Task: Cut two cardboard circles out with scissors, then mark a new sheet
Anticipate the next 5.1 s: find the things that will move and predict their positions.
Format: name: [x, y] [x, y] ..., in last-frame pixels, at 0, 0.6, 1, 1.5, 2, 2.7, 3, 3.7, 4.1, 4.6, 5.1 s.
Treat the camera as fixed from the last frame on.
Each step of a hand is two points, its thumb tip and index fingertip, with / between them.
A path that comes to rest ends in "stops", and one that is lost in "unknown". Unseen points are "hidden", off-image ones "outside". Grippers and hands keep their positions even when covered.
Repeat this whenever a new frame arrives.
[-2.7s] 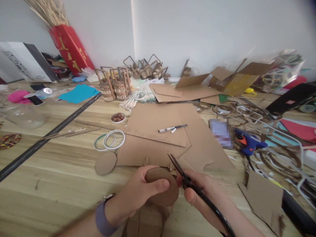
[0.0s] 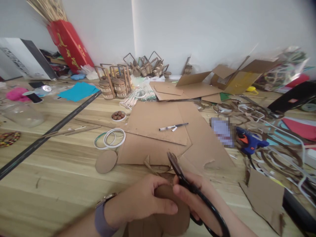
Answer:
cardboard circle: [172, 205] [164, 184] [161, 184] [161, 186] [162, 193] [162, 194] [162, 195] [162, 193] [161, 188] stops
black scissors: [193, 190] [193, 187] [193, 187] [187, 195] [188, 199] [188, 196] [186, 200] [186, 197] [196, 188] [192, 193] [191, 198]
left hand: [180, 209]/[175, 202] [174, 183]/[166, 176] [173, 182]/[170, 178] [170, 196]/[168, 198] [167, 202]/[159, 199] [166, 204]/[169, 205] [165, 205]/[157, 200] [166, 200]/[166, 192] [170, 187]/[167, 181] [170, 188]/[171, 185] [172, 182]/[166, 189]
right hand: [170, 181]/[175, 191] [178, 188]/[174, 189] [171, 188]/[178, 184] [167, 206]/[177, 187] [169, 205]/[180, 190] [167, 219]/[182, 192] [167, 224]/[179, 194] [166, 201]/[180, 193] [177, 183]/[180, 190] [173, 220]/[180, 195] [175, 228]/[184, 199]

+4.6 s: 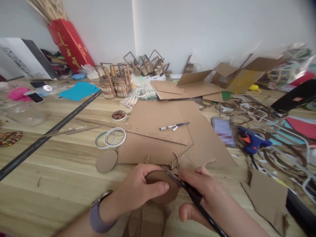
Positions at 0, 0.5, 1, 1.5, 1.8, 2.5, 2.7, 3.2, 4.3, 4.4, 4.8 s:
black scissors: [193, 194] [192, 198] [192, 201] [192, 203] [192, 204] [192, 204] [190, 200] [190, 202] [189, 206] stops
left hand: [170, 188]/[171, 184] [173, 182]/[167, 189] [173, 185]/[164, 193] [175, 190]/[157, 195] [174, 191]/[157, 197] [176, 195]/[161, 202] [174, 190]/[161, 198] [177, 192]/[163, 200] [179, 200]/[162, 206] [178, 200]/[162, 206] [179, 201]/[157, 205]
right hand: [174, 221]/[181, 195] [176, 229]/[184, 199] [170, 211]/[191, 207] [181, 199]/[193, 209] [175, 204]/[192, 211] [178, 199]/[192, 212] [178, 195]/[189, 204] [172, 201]/[189, 204] [180, 201]/[187, 210] [178, 203]/[188, 210] [170, 209]/[188, 210]

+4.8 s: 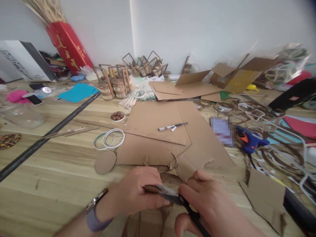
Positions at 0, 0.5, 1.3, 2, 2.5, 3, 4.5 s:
cardboard circle: [155, 190] [156, 192] [154, 165] [121, 164] [101, 163] stops
black scissors: [187, 207] [187, 207] [193, 183] [187, 178] [186, 143] [259, 195] [229, 224]
squarish cardboard offcut: [265, 197] [265, 197] [265, 197] [265, 197] [265, 197] [265, 197] [286, 192]
bunch of cardboard trimmings: [176, 162] [176, 162] [176, 162] [176, 162] [173, 163] hidden [176, 154]
left hand: [176, 202]/[155, 205] [178, 206]/[153, 204] [152, 158]/[153, 149] [108, 163]/[112, 153] [154, 228]/[171, 187] unknown
right hand: [167, 209]/[186, 210] [170, 198]/[183, 208] [175, 177]/[181, 179] [175, 178]/[172, 160] [179, 145]/[178, 132] [264, 194]/[262, 185] [278, 189]/[272, 186]

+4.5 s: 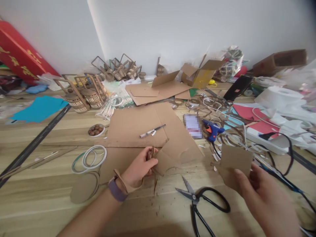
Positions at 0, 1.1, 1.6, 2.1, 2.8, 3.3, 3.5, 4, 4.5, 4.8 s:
squarish cardboard offcut: [234, 167] [182, 148] [184, 149] outside hidden hidden hidden hidden hidden hidden
bunch of cardboard trimmings: [155, 161] [183, 178] [186, 187] outside hidden hidden hidden hidden hidden hidden
left hand: [156, 160]/[159, 152] [181, 195]/[173, 161] [187, 209]/[181, 167] [179, 206]/[181, 179] [169, 230]/[172, 212] [151, 211]/[154, 201] [130, 178]/[132, 173] [94, 175]/[99, 167] [94, 168]/[98, 166] [108, 162]/[112, 159]
right hand: [228, 168]/[226, 165] [176, 173]/[180, 177] [180, 171]/[180, 173] outside unknown

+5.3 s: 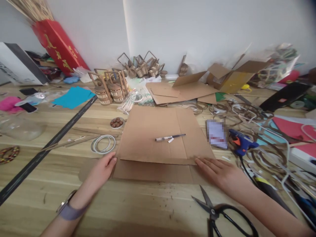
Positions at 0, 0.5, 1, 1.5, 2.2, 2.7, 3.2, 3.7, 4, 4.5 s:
black scissors: [221, 217] [221, 217] [216, 219] [248, 226] [245, 215] stops
long cardboard strip: [157, 159] [166, 167] [171, 167] [167, 166] [167, 167] [168, 167] [172, 174] [171, 176] [172, 174] [174, 176]
left hand: [113, 156]/[118, 150] [133, 172]/[139, 163] [134, 174]/[139, 163] [134, 176]/[138, 163] [139, 171]/[143, 158] [137, 173]/[141, 159] [144, 175]/[150, 167] [179, 179]/[190, 179] [190, 180]/[199, 181] [195, 181]/[203, 181]
right hand: [210, 169]/[193, 162] [205, 173]/[198, 168] [213, 226]/[208, 202] [245, 226]/[239, 224] [207, 172]/[201, 161] [208, 175]/[203, 163] [219, 181]/[210, 170] [223, 183]/[213, 172] [225, 183]/[212, 171] [228, 183]/[216, 169]

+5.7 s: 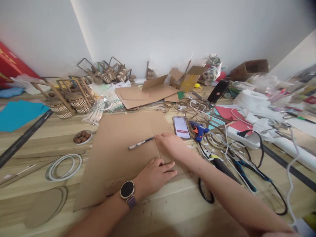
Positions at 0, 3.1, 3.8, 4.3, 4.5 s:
black and white pen: [142, 142] hidden [201, 181] stops
left hand: [169, 176]/[175, 173] [167, 176]/[176, 173] [151, 170]/[167, 174] [159, 181]/[166, 175] [160, 182]/[166, 176]

